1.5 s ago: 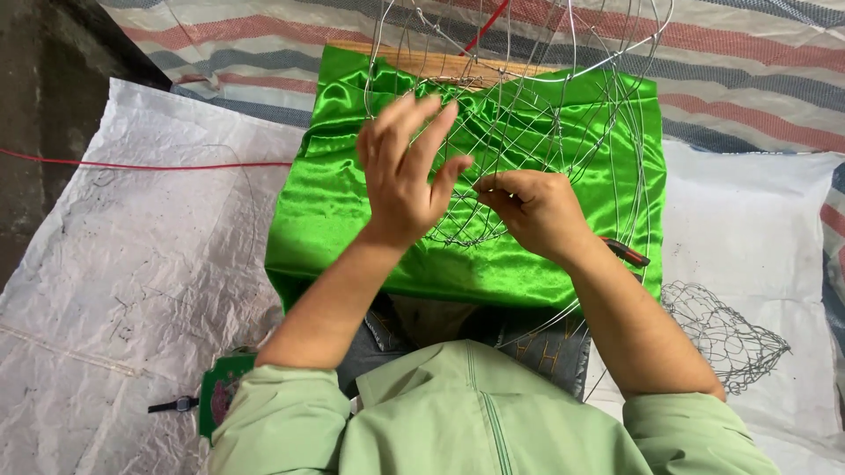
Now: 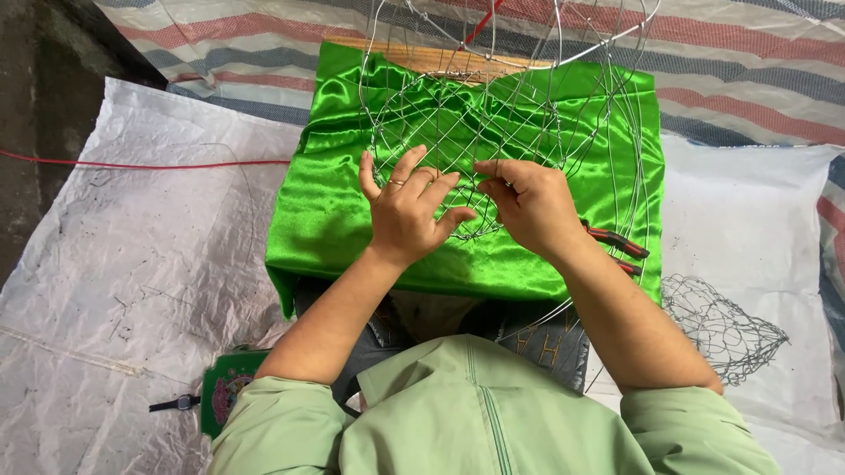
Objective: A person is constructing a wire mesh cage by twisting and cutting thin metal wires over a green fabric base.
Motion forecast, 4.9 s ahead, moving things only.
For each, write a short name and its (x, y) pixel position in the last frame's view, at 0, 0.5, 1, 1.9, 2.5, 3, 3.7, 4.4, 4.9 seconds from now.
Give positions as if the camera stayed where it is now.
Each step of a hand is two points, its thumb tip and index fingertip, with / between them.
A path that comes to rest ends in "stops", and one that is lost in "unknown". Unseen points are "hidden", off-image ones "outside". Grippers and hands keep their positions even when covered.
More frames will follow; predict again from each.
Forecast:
thin metal wire strand: (477, 174) (478, 174) (501, 121) (495, 116) (503, 123) (507, 131) (503, 135) (546, 116) (527, 110)
left hand: (476, 206)/(457, 179) (490, 187)/(469, 191) (475, 174)/(464, 149) (518, 83)/(472, 75) (492, 165)/(467, 125) (479, 197)/(479, 181) (487, 203)/(477, 182) (480, 195)/(476, 196) (483, 196)/(473, 186)
right hand: (486, 183)/(479, 171) (484, 174)/(477, 165) (494, 151)/(490, 97) (479, 150)/(467, 147) (494, 136)/(475, 122) (507, 130)/(485, 120) (504, 134)/(486, 121) unknown

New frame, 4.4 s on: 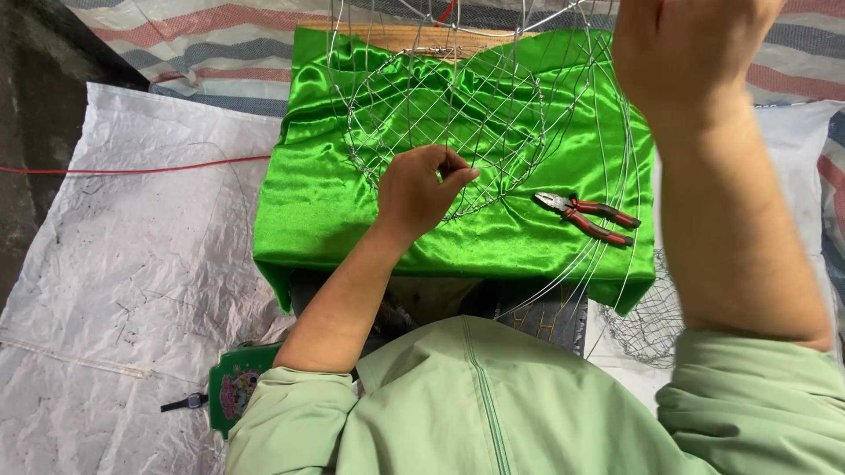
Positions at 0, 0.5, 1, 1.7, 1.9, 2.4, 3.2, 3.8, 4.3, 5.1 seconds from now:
thin metal wire strand: (528, 86) (509, 80) (479, 216) (481, 291) (474, 276) (491, 153) (483, 187) (463, 205) (492, 228) (480, 281)
left hand: (467, 173)/(463, 175) (470, 174)/(459, 165) (478, 217)/(478, 218) (485, 301)/(488, 299) (494, 297)/(489, 292) (476, 230)/(474, 234) (482, 219)/(477, 224) (474, 199)/(468, 212) (495, 192)/(492, 191) (491, 170)/(464, 183)

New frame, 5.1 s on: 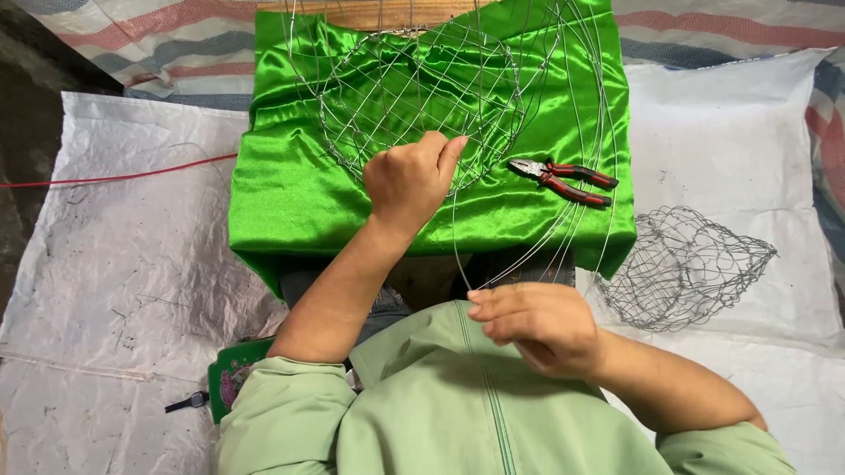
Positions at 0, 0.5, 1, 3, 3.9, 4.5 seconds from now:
thin metal wire strand: (458, 257) (421, 314) (453, 124) (459, 152) (452, 157) (451, 166)
left hand: (464, 142)/(439, 158) (459, 122)/(440, 150) (448, 121)/(442, 119) (453, 172)/(443, 164) (436, 169)/(435, 169) (443, 170)/(435, 175)
right hand: (489, 329)/(484, 333) (426, 440)/(424, 447) (785, 357)/(750, 339) (607, 27)/(591, 39) (458, 168)/(453, 151) (453, 167)/(455, 158)

